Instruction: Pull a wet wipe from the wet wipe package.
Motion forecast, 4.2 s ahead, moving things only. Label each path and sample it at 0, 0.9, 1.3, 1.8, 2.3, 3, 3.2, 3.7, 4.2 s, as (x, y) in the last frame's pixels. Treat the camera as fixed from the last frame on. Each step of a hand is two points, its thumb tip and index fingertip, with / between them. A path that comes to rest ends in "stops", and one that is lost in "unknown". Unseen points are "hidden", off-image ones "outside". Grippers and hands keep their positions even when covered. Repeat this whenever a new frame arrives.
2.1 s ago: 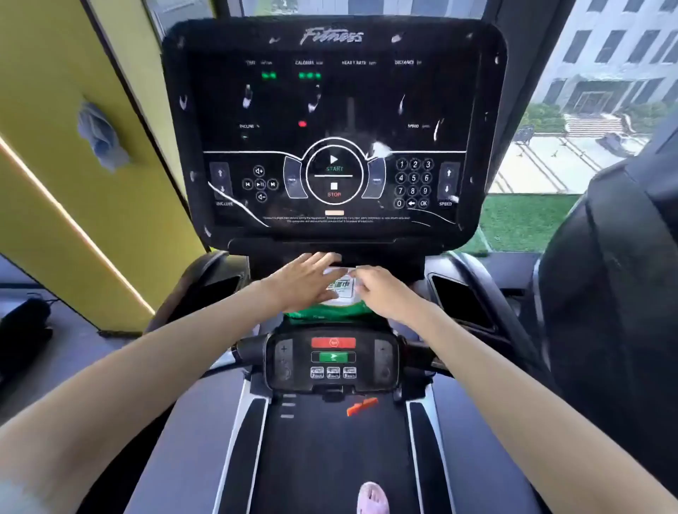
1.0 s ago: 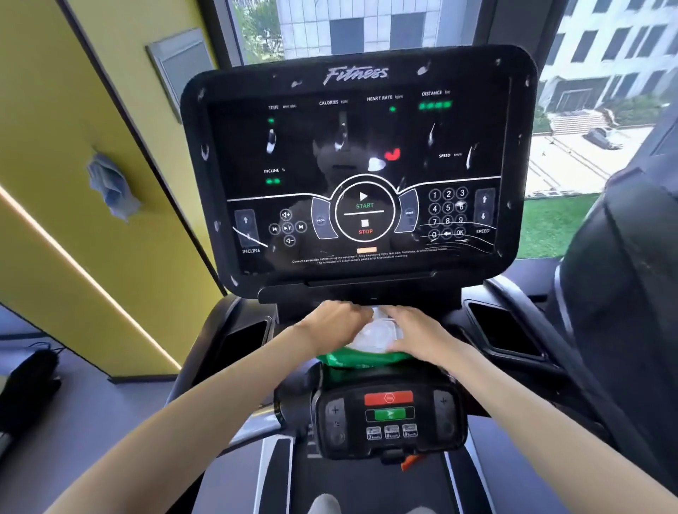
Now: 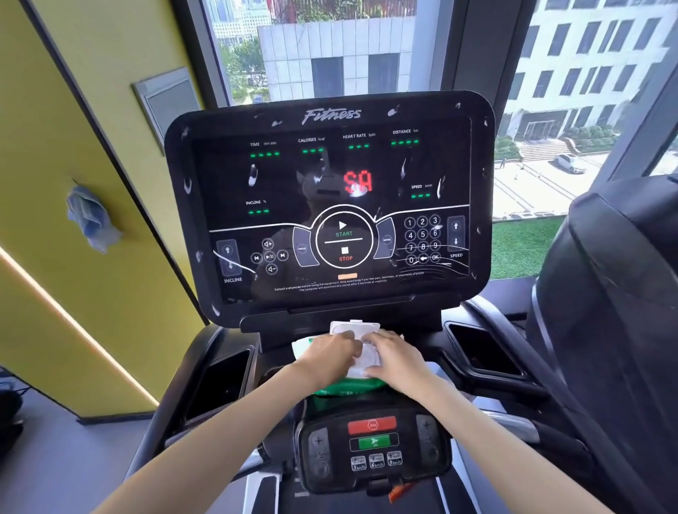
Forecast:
white wet wipe: hidden (352, 335) (348, 332) (356, 343) (352, 348) (351, 345) (357, 351) (347, 347) (293, 343)
left hand: (348, 355)/(354, 353) (331, 343)/(334, 342) (341, 319)/(345, 335) (355, 335)/(347, 332) (331, 327)/(333, 332) (352, 326)/(333, 323) (353, 324)/(346, 332) (282, 336)/(294, 333) (289, 344)/(291, 340)
right hand: (362, 367)/(361, 333) (349, 345)/(357, 340) (356, 321)/(358, 332) (355, 324)/(351, 328) (347, 337)/(348, 326) (362, 331)/(356, 311) (355, 333)/(348, 310) (394, 327)/(386, 311) (365, 343)/(380, 352)

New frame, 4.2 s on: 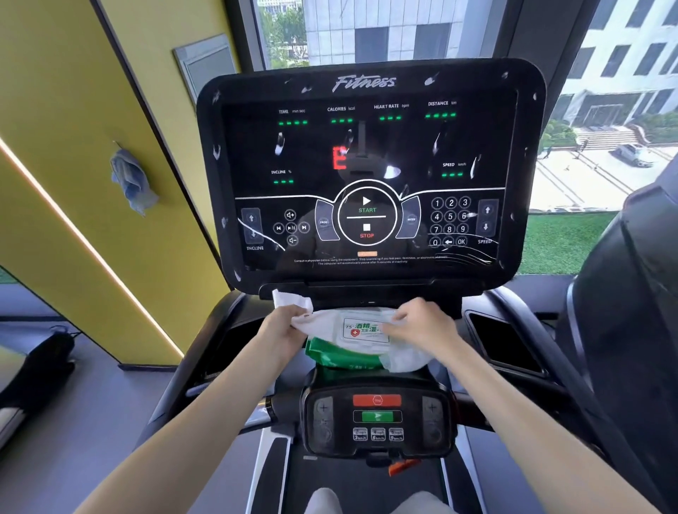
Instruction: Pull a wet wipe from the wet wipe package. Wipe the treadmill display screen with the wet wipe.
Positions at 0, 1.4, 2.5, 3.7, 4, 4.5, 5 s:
white wet wipe: (307, 315) (409, 347) (417, 353) (412, 352) (394, 303) (379, 272) (356, 243)
left hand: (304, 316)/(306, 311) (346, 340)/(365, 326) (359, 346)/(365, 339) (341, 342)/(372, 336) (406, 315)/(410, 295) (372, 244)/(380, 255) (333, 220)/(345, 209)
right hand: (378, 322)/(393, 332) (395, 302)/(390, 311) (397, 301)/(390, 305) (379, 330)/(404, 339) (392, 257)/(380, 246) (425, 212)/(396, 227) (383, 235)/(370, 221)

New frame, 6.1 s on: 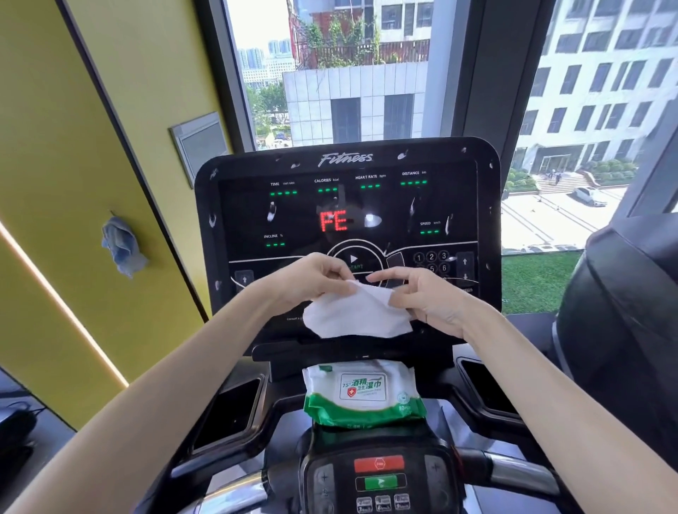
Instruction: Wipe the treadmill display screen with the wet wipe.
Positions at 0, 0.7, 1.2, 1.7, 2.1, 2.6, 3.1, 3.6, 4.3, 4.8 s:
white wet wipe: (357, 313) (340, 300) (338, 294) (347, 304) (340, 302) (323, 298) (314, 288) (256, 295) (218, 217) (205, 174)
left hand: (357, 290)/(354, 292) (348, 267)/(341, 282) (333, 244)/(331, 265) (322, 291)/(330, 290) (313, 295)/(325, 287) (301, 272)/(314, 259) (301, 294)/(302, 290) (241, 306)/(256, 290) (209, 229)/(212, 226) (202, 186)/(206, 183)
right hand: (383, 304)/(368, 282) (372, 281)/(377, 285) (362, 281)/(343, 289) (366, 292)/(359, 290) (362, 293)/(353, 289) (332, 287)/(329, 284) (319, 282)/(308, 284) (263, 282)/(258, 293) (260, 250)/(238, 211) (258, 250)/(244, 214)

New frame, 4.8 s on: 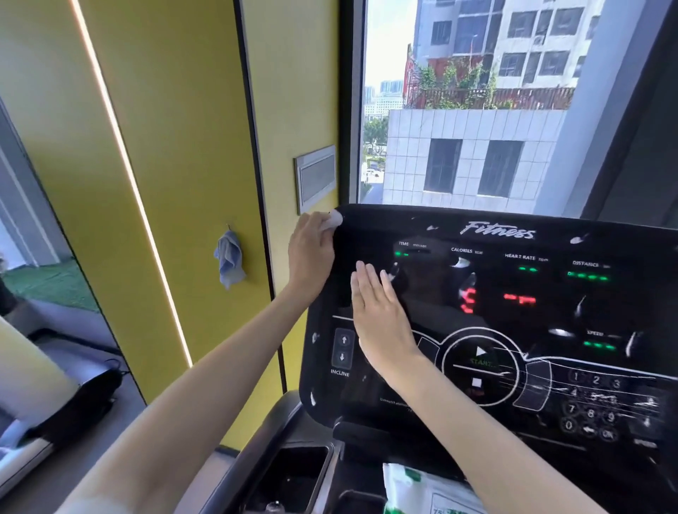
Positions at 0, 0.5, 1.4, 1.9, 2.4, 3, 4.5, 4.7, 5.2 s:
white wet wipe: (332, 220) (335, 215) (336, 263) (328, 250) (333, 304) (324, 299) (325, 340) (325, 313) (319, 324)
left hand: (326, 232)/(330, 229) (331, 223)/(338, 220) (320, 262)/(329, 260) (317, 256)/(324, 253) (314, 305)/(325, 304) (307, 306)/(319, 300) (301, 346)/(317, 343) (307, 318)/(320, 316) (303, 329)/(314, 325)
right hand: (367, 312)/(362, 269) (364, 309)/(360, 266) (368, 313)/(360, 270) (380, 329)/(364, 279) (371, 313)/(357, 266) (379, 332)/(350, 294) (370, 338)/(353, 300) (369, 339)/(352, 299) (375, 344)/(351, 295)

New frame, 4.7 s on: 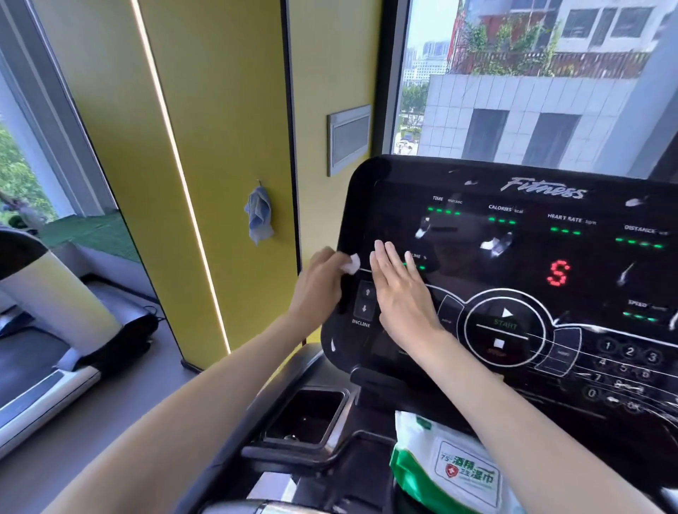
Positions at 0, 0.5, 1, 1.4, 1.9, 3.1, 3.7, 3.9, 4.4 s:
white wet wipe: (351, 264) (344, 275) (336, 294) (333, 301) (340, 328) (322, 358) (354, 350) (321, 338) (343, 341)
left hand: (333, 268)/(346, 267) (328, 278)/(339, 276) (318, 298)/(332, 297) (318, 304)/(328, 304) (320, 334)/(335, 331) (303, 369)/(315, 364) (329, 366)/(343, 355) (303, 350)/(316, 343) (322, 353)/(338, 345)
right hand: (393, 292)/(379, 251) (399, 297)/(379, 247) (388, 382)/(373, 345) (386, 378)/(376, 347) (387, 377)/(376, 345) (402, 411)/(384, 364) (403, 419)/(387, 368) stops

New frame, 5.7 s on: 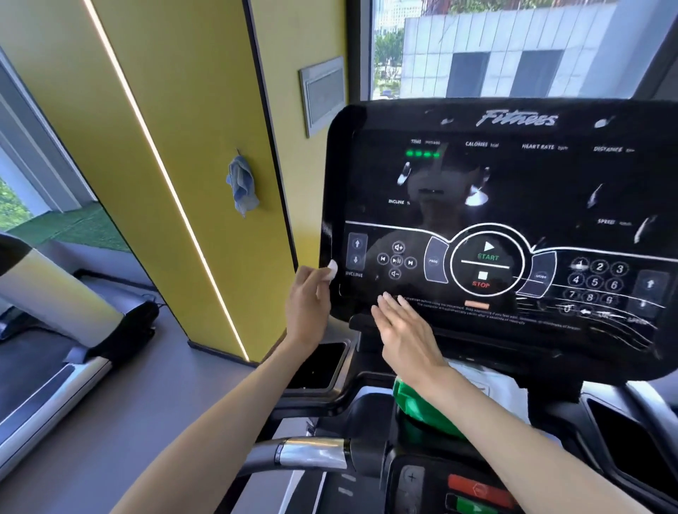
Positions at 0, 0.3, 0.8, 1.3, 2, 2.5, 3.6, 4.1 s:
white wet wipe: (331, 269) (322, 151) (347, 112) (439, 112) (453, 99) (462, 114) (516, 96) (485, 88)
left hand: (322, 282)/(328, 273) (317, 153)/(312, 139) (350, 113)/(356, 118) (427, 128)/(442, 107) (432, 116)/(447, 105) (428, 130)/(463, 103) (491, 129)/(518, 100) (466, 114)/(480, 108)
right hand: (400, 334)/(381, 308) (449, 223)/(429, 177) (461, 216)/(452, 156) (468, 208)/(453, 155) (509, 185)/(493, 130) (502, 185)/(490, 126) (574, 193)/(563, 130) (565, 210)/(556, 150)

